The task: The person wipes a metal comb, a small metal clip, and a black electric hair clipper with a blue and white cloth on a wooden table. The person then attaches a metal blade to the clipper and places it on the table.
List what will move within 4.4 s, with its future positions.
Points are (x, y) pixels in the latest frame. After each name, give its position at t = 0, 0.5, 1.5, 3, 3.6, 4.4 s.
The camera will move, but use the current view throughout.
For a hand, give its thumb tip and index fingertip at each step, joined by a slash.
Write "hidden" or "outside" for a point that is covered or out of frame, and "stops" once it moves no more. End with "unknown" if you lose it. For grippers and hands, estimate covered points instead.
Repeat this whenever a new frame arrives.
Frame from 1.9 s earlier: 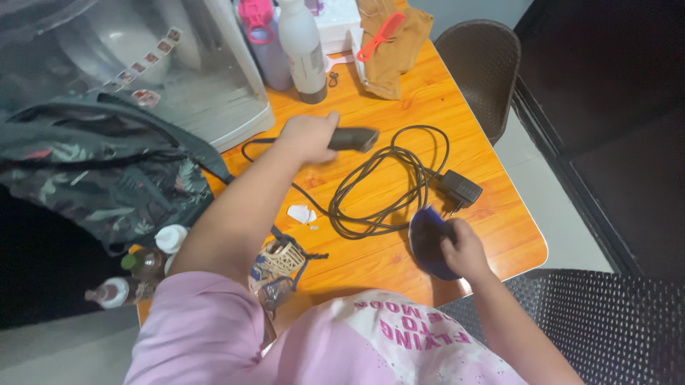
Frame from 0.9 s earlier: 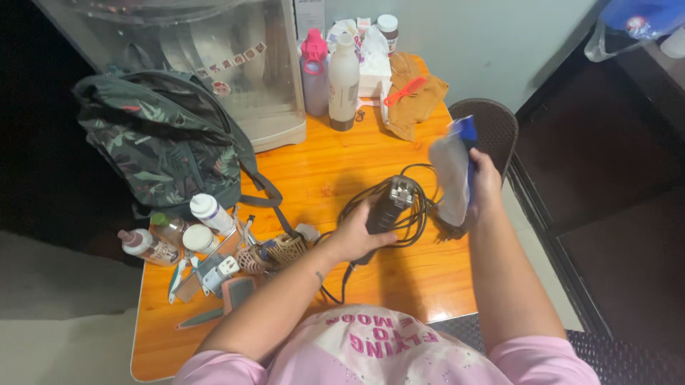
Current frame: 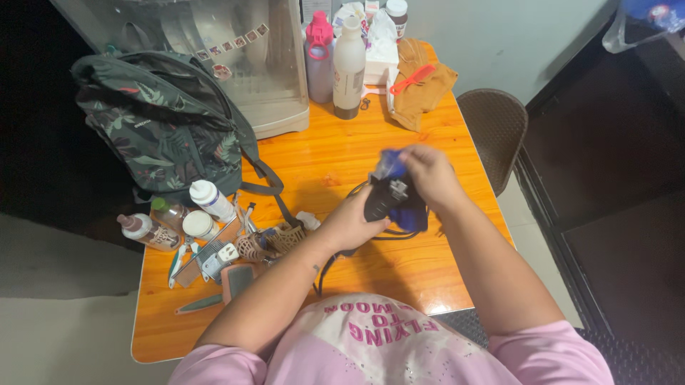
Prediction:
black electric hair clipper: (375, 209) (371, 204) (370, 180) (383, 167) (360, 147) (364, 150)
blue and white cloth: (402, 192) (380, 166) (422, 164) (400, 136) (394, 206) (402, 200)
left hand: (387, 224)/(381, 190) (387, 210)/(391, 177) (366, 164)/(383, 163) (375, 147)/(392, 139) (339, 134)/(365, 138) (369, 162)/(371, 139)
right hand: (405, 157)/(398, 157) (381, 196)/(380, 180) (461, 154)/(452, 136) (400, 130)/(395, 103) (412, 192)/(419, 171) (421, 175)/(422, 163)

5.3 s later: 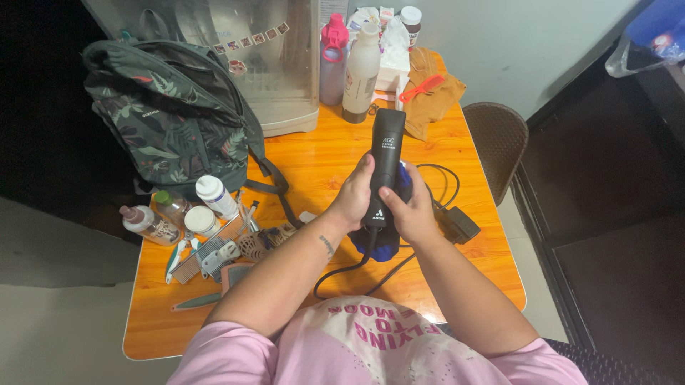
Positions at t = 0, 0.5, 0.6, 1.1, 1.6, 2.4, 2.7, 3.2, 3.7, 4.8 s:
black electric hair clipper: (383, 168) (374, 157) (377, 154) (374, 151) (387, 163) (366, 152) (379, 157) (377, 158) (380, 166) (360, 133)
blue and white cloth: (385, 227) (399, 176) (395, 184) (387, 183) (402, 226) (409, 218) (399, 138) (385, 158) (433, 188) (397, 217)
left hand: (366, 157)/(389, 157) (362, 146)/(374, 131) (367, 147)/(373, 127) (367, 148)/(365, 126) (374, 153)/(385, 138) (348, 138)/(380, 151) (363, 144)/(387, 140) (367, 146)/(379, 133) (363, 146)/(389, 157) (352, 116)/(359, 116)
right hand: (381, 191)/(390, 164) (409, 192)/(409, 180) (398, 201)/(396, 188) (389, 201)/(382, 189) (411, 165)/(388, 169) (418, 189)/(411, 169) (406, 168)/(401, 154) (395, 183)/(385, 172) (445, 157)/(443, 150) (429, 208)/(416, 186)

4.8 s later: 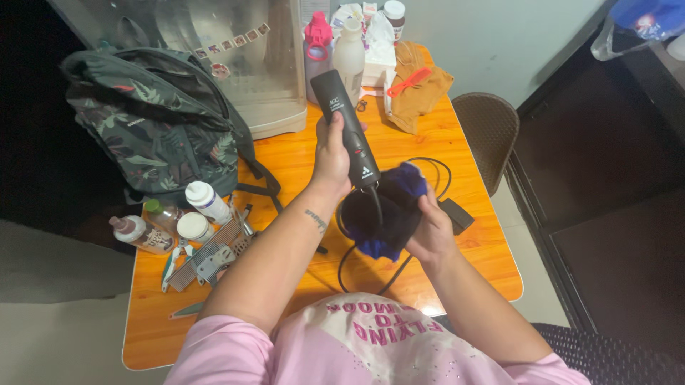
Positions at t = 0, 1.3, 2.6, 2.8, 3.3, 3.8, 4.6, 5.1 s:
black electric hair clipper: (347, 130) (363, 165) (382, 211) (384, 211) (385, 209) (383, 210) stops
blue and white cloth: (387, 213) (434, 215) (427, 221) (430, 222) (419, 224) (430, 215) (427, 168) (411, 168)
left hand: (336, 114)/(344, 113) (376, 183)/(363, 155) (378, 229)/(380, 196) (379, 230)/(381, 199) (380, 229)/(379, 200) (379, 230)/(378, 200) (373, 231)/(371, 205) (372, 231)/(371, 207)
right hand: (419, 201)/(405, 180) (451, 191)/(448, 185) (411, 206)/(419, 199) (413, 205)/(419, 199) (421, 200)/(419, 199) (438, 201)/(439, 181) (431, 186)/(418, 166) (419, 194)/(398, 176)

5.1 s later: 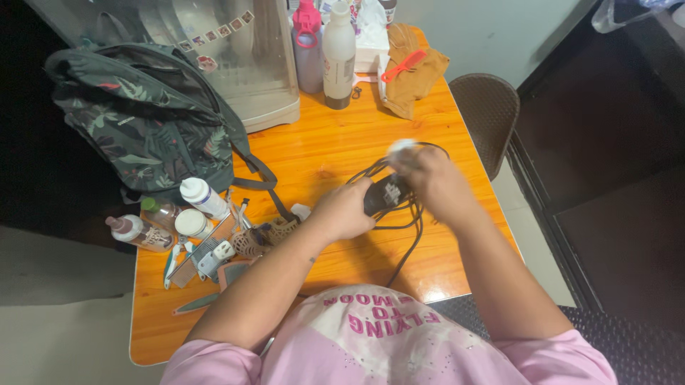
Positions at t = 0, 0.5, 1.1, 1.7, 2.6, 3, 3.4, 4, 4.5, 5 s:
black electric hair clipper: (376, 199) (372, 197) (359, 194) (303, 201) (138, 280) (147, 292) (164, 277) (247, 211) (319, 186) (348, 192)
blue and white cloth: (404, 155) (386, 163) (379, 164) (384, 203) (387, 228) stops
metal clipper blade: (215, 257) (215, 257) (215, 257) (215, 257) hidden hidden hidden (284, 176) (370, 174) (387, 182)
left hand: (369, 221)/(368, 196) (368, 219)/(365, 194) (365, 217)/(360, 187) (319, 211)/(306, 185) (143, 266)/(107, 256) (155, 284)/(120, 271) (176, 271)/(139, 250) (266, 220)/(232, 183) (331, 205)/(309, 166) (351, 211)/(337, 171)
right hand: (416, 181)/(394, 164) (409, 185)/(385, 168) (397, 193)/(373, 178) (399, 202)/(379, 189) (218, 266)/(207, 253) (216, 273)/(205, 265) (210, 273)/(198, 267) (298, 177)/(285, 159) (389, 180)/(366, 153) (411, 194)/(386, 154)

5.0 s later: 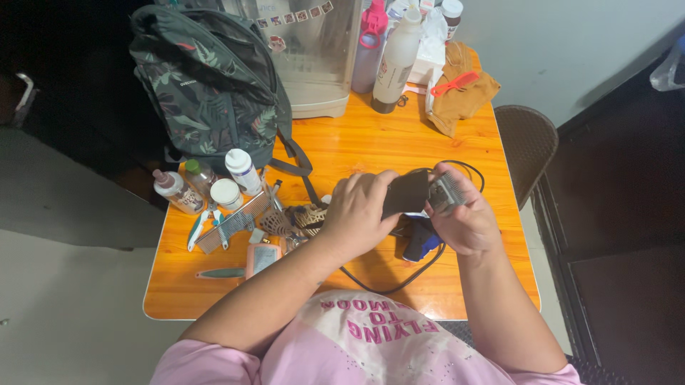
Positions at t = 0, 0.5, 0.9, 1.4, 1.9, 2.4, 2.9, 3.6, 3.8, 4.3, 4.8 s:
black electric hair clipper: (398, 196) (395, 196) (372, 197) (368, 215) (371, 221) (375, 219) (373, 216) (373, 220) (374, 217) (369, 216) (366, 216)
metal clipper blade: (444, 194) (428, 187) (403, 178) (386, 176) (404, 183) (407, 176) (404, 177) (401, 181) (401, 179) (400, 184) (400, 196)
left hand: (397, 215)/(394, 174) (392, 219)/(388, 174) (389, 218)/(388, 174) (383, 217)/(393, 182) (387, 225)/(399, 194) (394, 226)/(401, 195) (393, 218)/(397, 188) (392, 221)/(399, 193) (392, 219)/(398, 188) (382, 212)/(394, 185) (394, 217)/(400, 196)
right hand: (462, 209)/(442, 167) (424, 210)/(427, 166) (389, 194)/(404, 159) (389, 161)/(391, 154) (400, 206)/(391, 165) (405, 207)/(401, 157) (397, 199)/(397, 160) (412, 195)/(401, 168) (410, 191)/(402, 162) (404, 200)/(396, 170) (404, 213)/(401, 186)

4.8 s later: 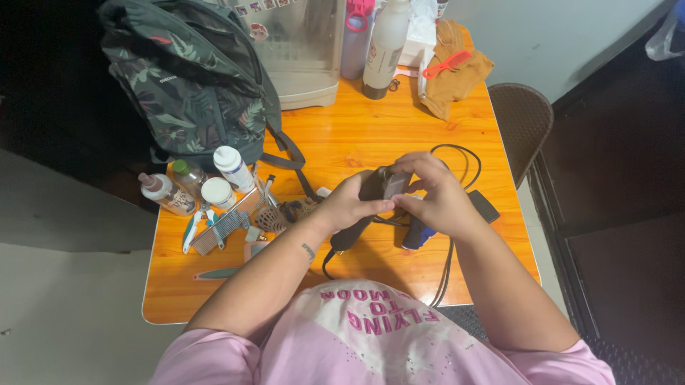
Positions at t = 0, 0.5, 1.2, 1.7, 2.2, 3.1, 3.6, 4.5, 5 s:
black electric hair clipper: (362, 206) (366, 196) (360, 213) (361, 217) (378, 187) (410, 203) (408, 202) (415, 205) (412, 199)
metal clipper blade: (395, 185) (437, 166) (392, 182) (394, 180) (432, 177) (440, 189) (437, 188) (454, 191) (455, 189)
left hand: (391, 206)/(396, 184) (390, 213)/(389, 181) (389, 218)/(398, 186) (390, 216)/(398, 191) (390, 203)/(383, 160) (411, 226)/(403, 186) (414, 222)/(401, 182) (424, 227)/(411, 185) (427, 224)/(410, 181)
right hand: (400, 201)/(396, 174) (440, 171)/(440, 163) (394, 179)/(393, 169) (391, 174)/(387, 164) (437, 178)/(431, 159) (471, 180)/(417, 166) (461, 184)/(421, 171) (492, 198)/(433, 171) (489, 160)/(429, 165)

